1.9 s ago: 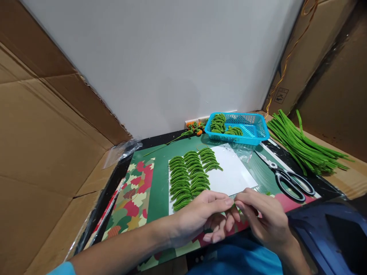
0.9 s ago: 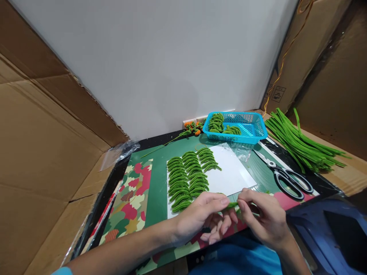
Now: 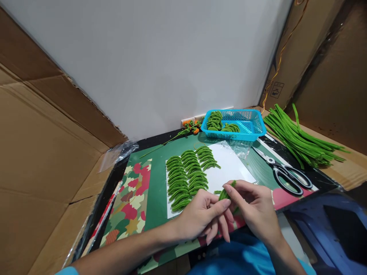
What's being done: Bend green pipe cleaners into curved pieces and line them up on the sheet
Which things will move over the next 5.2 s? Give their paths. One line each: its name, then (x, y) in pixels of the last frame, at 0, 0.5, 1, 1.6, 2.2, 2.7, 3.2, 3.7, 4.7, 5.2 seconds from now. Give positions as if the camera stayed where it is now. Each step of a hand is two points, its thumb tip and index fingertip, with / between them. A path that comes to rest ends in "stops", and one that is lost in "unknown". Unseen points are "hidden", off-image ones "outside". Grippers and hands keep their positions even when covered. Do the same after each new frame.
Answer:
short green pipe cleaner piece: (226, 192) (227, 192) (228, 192) (222, 194) (225, 198) (232, 197) (234, 204) (243, 196) (218, 189) (218, 186)
left hand: (232, 199)/(231, 226) (231, 201)/(225, 231) (230, 197)/(227, 229) (231, 200)/(224, 234) (234, 206)/(221, 232) (232, 201)/(229, 215) (238, 212)/(217, 237) (237, 226)/(216, 235) (239, 236)/(221, 245) (237, 232)/(216, 239)
right hand: (225, 186)/(226, 200) (221, 193)/(218, 191) (229, 189)/(222, 183) (231, 191)/(221, 182) (225, 197)/(217, 197) (232, 197)/(227, 194) (239, 203)/(230, 204) (251, 197)/(247, 204) (225, 195)/(220, 193) (222, 187)/(219, 191)

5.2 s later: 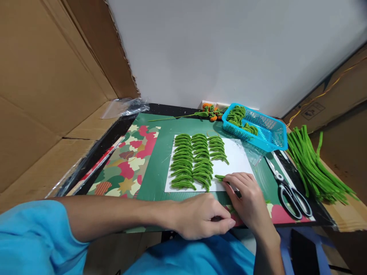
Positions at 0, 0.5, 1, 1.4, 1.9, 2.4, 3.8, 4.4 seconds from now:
short green pipe cleaner piece: (224, 178) (232, 181) (244, 192) (223, 164) (219, 158) (219, 158) (225, 155) (225, 155)
short green pipe cleaner piece: (222, 182) (232, 185) (242, 195) (223, 166) (219, 161) (220, 161) (225, 158) (225, 158)
long green pipe cleaner: (234, 207) (234, 207) (234, 207) (234, 207) (234, 207) (234, 207) (233, 195) (237, 184)
left hand: (235, 228)/(212, 227) (235, 228)/(211, 227) (233, 227)/(210, 226) (232, 226)/(210, 224) (232, 226)/(210, 223) (231, 228)/(209, 223) (232, 201)/(217, 218) (235, 198)/(224, 215)
right hand: (226, 181)/(221, 183) (235, 186)/(236, 180) (239, 193)/(243, 194) (226, 164)/(218, 165) (221, 160)/(216, 160) (221, 161)/(217, 160) (252, 193)/(248, 199) (250, 183)/(243, 184)

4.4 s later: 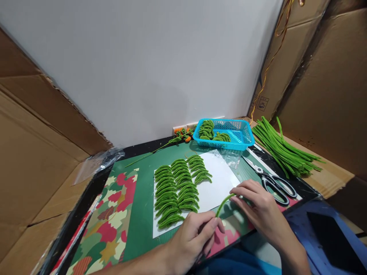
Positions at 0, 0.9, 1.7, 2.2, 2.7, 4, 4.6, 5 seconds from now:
long green pipe cleaner: (226, 199) (223, 193) (217, 188) (229, 194) (233, 193) (233, 203) (232, 192) (230, 190)
left hand: (221, 218)/(221, 240) (214, 208)/(221, 222) (212, 207)/(213, 226) (211, 209)/(210, 223) (215, 213)/(214, 221) (217, 215)/(212, 224) (218, 212)/(216, 222) (218, 213)/(215, 221)
right hand: (233, 195)/(230, 198) (226, 216)/(221, 201) (211, 212)/(216, 210) (211, 208)/(217, 210) (214, 212)/(219, 213) (212, 209)/(224, 221) (214, 207)/(221, 217) (213, 207)/(220, 217)

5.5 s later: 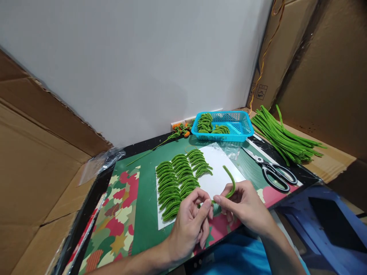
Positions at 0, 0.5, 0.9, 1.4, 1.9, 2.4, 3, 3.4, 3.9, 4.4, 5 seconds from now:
long green pipe cleaner: (233, 186) (223, 184) (218, 184) (221, 191) (221, 194) (221, 194) (223, 192) (226, 195) (225, 199) (225, 204) (223, 199)
left hand: (212, 199)/(210, 208) (215, 199)/(211, 206) (216, 200)/(212, 209) (216, 199)/(212, 210) (220, 206)/(216, 210) (222, 207)/(217, 213) (216, 200)/(219, 208) (218, 200)/(220, 210) (222, 209)/(221, 223) (225, 216)/(228, 230) (220, 212)/(216, 223)
right hand: (210, 201)/(222, 207) (220, 181)/(222, 179) (225, 185)/(215, 179) (231, 187)/(217, 183) (229, 188)/(215, 184) (231, 189)/(216, 187) (232, 188)/(220, 184) (228, 196)/(226, 191) (229, 200)/(227, 193) (227, 195)/(227, 190) (230, 191)/(225, 183)

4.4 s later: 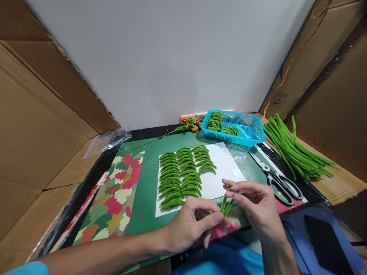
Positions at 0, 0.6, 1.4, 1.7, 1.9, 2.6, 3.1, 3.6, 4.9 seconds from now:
black and white scissors: (274, 177) (274, 177) (274, 177) (274, 177) (274, 177) (274, 177) (274, 177) (274, 177) (292, 177)
long green pipe cleaner: (227, 204) (227, 198) (220, 196) (222, 198) (222, 200) (225, 200) (224, 196) (214, 197) (222, 210)
left hand: (226, 216)/(225, 230) (222, 211)/(214, 221) (221, 213)/(217, 224) (222, 214)/(217, 228) (224, 217)/(218, 232) (226, 217)/(217, 232) (223, 211)/(219, 223) (219, 202)/(222, 203) (225, 208)/(218, 223)
right hand: (231, 195)/(231, 190) (236, 192)/(231, 183) (229, 183)/(224, 180) (229, 187)/(219, 179) (229, 190)/(223, 185) (232, 186)/(229, 187) (230, 188)/(230, 184) (270, 176)/(268, 175) (301, 195)/(277, 161)

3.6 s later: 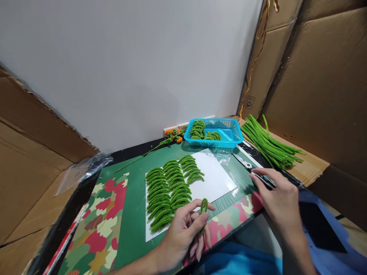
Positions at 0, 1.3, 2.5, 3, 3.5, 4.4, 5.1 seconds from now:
black and white scissors: (254, 170) (266, 173) hidden (234, 199) (232, 200) (230, 201) (230, 203)
long green pipe cleaner: (204, 208) (213, 219) (219, 159) (231, 177) (225, 178) (226, 182) (226, 184)
left hand: (209, 212)/(214, 212) (215, 217)/(212, 234) (209, 165)/(219, 160) (228, 176)/(235, 176) (223, 177)/(233, 174) (224, 183)/(238, 176) (224, 182)/(240, 177)
right hand: (251, 176)/(251, 175) (270, 189)/(253, 161) unknown

